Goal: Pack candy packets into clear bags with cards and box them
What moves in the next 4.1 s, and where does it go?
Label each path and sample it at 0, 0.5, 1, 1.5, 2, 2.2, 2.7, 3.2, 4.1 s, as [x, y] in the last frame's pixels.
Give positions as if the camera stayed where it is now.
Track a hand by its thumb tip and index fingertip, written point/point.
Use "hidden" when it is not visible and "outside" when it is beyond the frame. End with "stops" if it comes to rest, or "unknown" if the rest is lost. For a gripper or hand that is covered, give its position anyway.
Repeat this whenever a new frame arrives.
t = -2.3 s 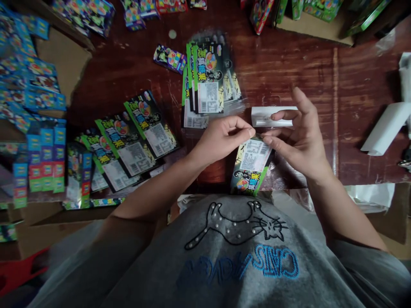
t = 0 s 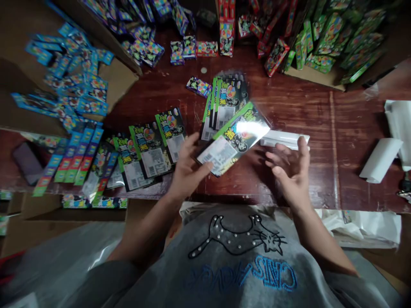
clear bag with green-black card: [234, 138] [244, 169] [236, 180] [231, 183] [228, 192] [227, 193] [230, 197] [225, 195] [170, 129]
left hand: [213, 164]/[198, 136] [233, 184]/[227, 153] [225, 179]/[226, 158] [219, 167]/[219, 156] [222, 178]/[215, 177] [219, 172]/[215, 172] [221, 185]/[219, 183] [216, 183]/[215, 179] [174, 111]/[169, 101]

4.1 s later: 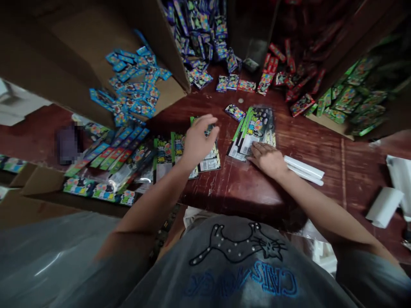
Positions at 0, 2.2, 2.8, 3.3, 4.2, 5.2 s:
clear bag with green-black card: [254, 133] [254, 133] [254, 133] [254, 133] [254, 133] [239, 167]
blue candy packet: hidden hidden [230, 136] [265, 169] stops
purple candy packet: [234, 112] [234, 112] [253, 117] [282, 167] stops
red candy packet: [247, 86] [247, 86] [247, 86] [262, 106] [299, 152] [298, 169]
green candy packet: hidden hidden hidden hidden [338, 155] [330, 191]
left hand: [218, 129]/[216, 121] [159, 96]/[138, 87] [222, 120]/[224, 116] [261, 103]/[262, 96] [304, 146]/[302, 139] [238, 168]/[258, 173]
right hand: [251, 155]/[251, 148] [253, 138]/[257, 124] [251, 128]/[247, 105] [298, 149]/[306, 132] [330, 157]/[344, 157] [323, 189]/[325, 187]

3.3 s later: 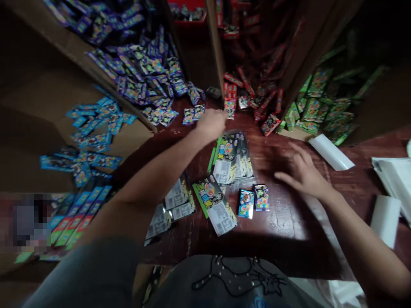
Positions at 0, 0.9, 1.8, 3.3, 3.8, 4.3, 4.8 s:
clear bag with green-black card: [215, 205] [215, 205] [221, 206] [222, 230] [224, 229] [222, 232] [221, 228]
blue candy packet: [246, 204] [246, 204] [246, 204] [250, 225] [248, 224] hidden hidden
purple candy packet: [261, 198] [261, 198] [261, 198] [265, 218] [261, 218] [257, 235] [257, 228]
red candy packet: [230, 133] [277, 180] [281, 196] stops
green candy packet: hidden [312, 176] [318, 214] [307, 206] stops
left hand: [227, 132]/[227, 125] [278, 175]/[276, 166] [215, 210]/[239, 211] [229, 250]/[229, 216] [229, 248]/[230, 214] [229, 251]/[234, 217] [232, 248]/[231, 214]
right hand: [275, 175]/[279, 155] [310, 180]/[326, 174] [314, 213]/[316, 210] [280, 229]/[260, 212] [268, 236]/[258, 211] [265, 250]/[250, 227] [265, 246]/[256, 217]

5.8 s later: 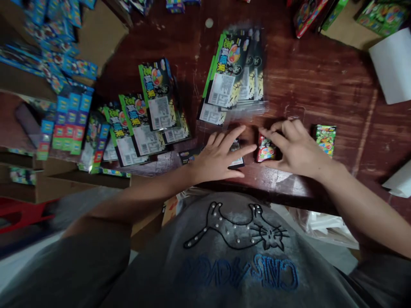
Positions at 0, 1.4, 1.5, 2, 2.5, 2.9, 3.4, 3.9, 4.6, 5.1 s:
curled white sticker sheet: [394, 67] [394, 67] [394, 67] [394, 67] [394, 67] [394, 67] [394, 67] [394, 67] [405, 69] [306, 121]
clear bag with green-black card: [217, 156] [232, 159] [232, 159] [232, 155] [259, 147] [251, 170] [258, 173] [262, 176] [274, 170] [278, 161]
green candy packet: [325, 139] [276, 154] [273, 156] [267, 154] [279, 117] hidden hidden hidden hidden hidden
left hand: [240, 173]/[249, 147] [244, 172]/[254, 154] [244, 171]/[255, 153] [243, 166]/[247, 135] [256, 144]/[254, 100] [245, 149]/[248, 141] [256, 148]/[257, 143] [266, 152]/[262, 150] [267, 135]/[272, 124] [306, 111]/[317, 77]
right hand: [262, 166]/[261, 126] [271, 172]/[272, 140] [270, 172]/[271, 140] [265, 172]/[261, 135] [278, 139]/[287, 104] [267, 155]/[271, 140] [277, 160]/[281, 146] [280, 154]/[280, 155] [405, 89]/outside [332, 122]/[320, 121]

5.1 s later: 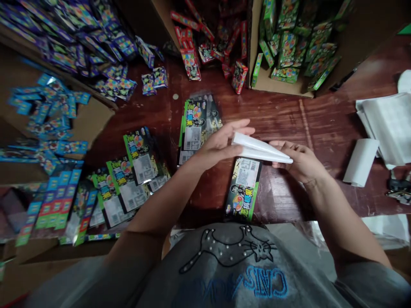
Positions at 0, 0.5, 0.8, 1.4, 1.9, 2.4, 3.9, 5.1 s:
curled white sticker sheet: [260, 149] [249, 151] [251, 156] [259, 117] stops
clear bag with green-black card: [243, 188] [243, 188] [243, 188] [242, 190] [237, 205] [218, 200] [203, 215] [211, 211]
left hand: [244, 151]/[250, 123] [241, 141]/[240, 142] [246, 143]/[244, 146] [243, 164]/[246, 163] [242, 176]/[246, 177] [217, 177]/[211, 170] [206, 191]/[206, 186] [209, 192]/[210, 189]
right hand: [275, 147]/[271, 145] [279, 132]/[273, 127] [256, 142]/[255, 140] [267, 164]/[269, 138] [248, 182]/[248, 149] [255, 180]/[265, 144] [221, 191]/[229, 152] [224, 186]/[224, 173]

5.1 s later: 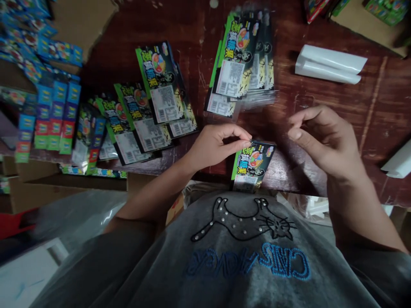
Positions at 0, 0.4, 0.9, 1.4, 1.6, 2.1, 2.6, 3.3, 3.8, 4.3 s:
clear bag with green-black card: [252, 166] [252, 167] [199, 100] [149, 78] stops
clear bag with green-black card: [236, 56] [236, 56] [236, 56] [237, 85] [231, 118] [234, 151] [247, 136] [240, 117] stops
blue candy packet: hidden hidden hidden hidden hidden hidden hidden hidden outside [294, 118]
purple candy packet: outside outside outside outside outside outside outside outside outside [319, 121]
left hand: [250, 146]/[249, 144] [254, 146]/[255, 146] [219, 137]/[189, 88] [223, 101]/[211, 70] [238, 98]/[236, 93] [239, 145]/[241, 148] [246, 138]/[236, 141] [54, 20]/[60, 41] [48, 6]/outside [278, 122]/[301, 111]
right hand: [281, 140]/[280, 125] [263, 149]/[263, 133] [190, 65]/[196, 69] [241, 134]/[237, 127] [246, 166]/[238, 157] [247, 134]/[257, 132] [258, 125]/[261, 102] [208, 38]/[211, 7] [192, 14]/outside [301, 146]/[314, 102]

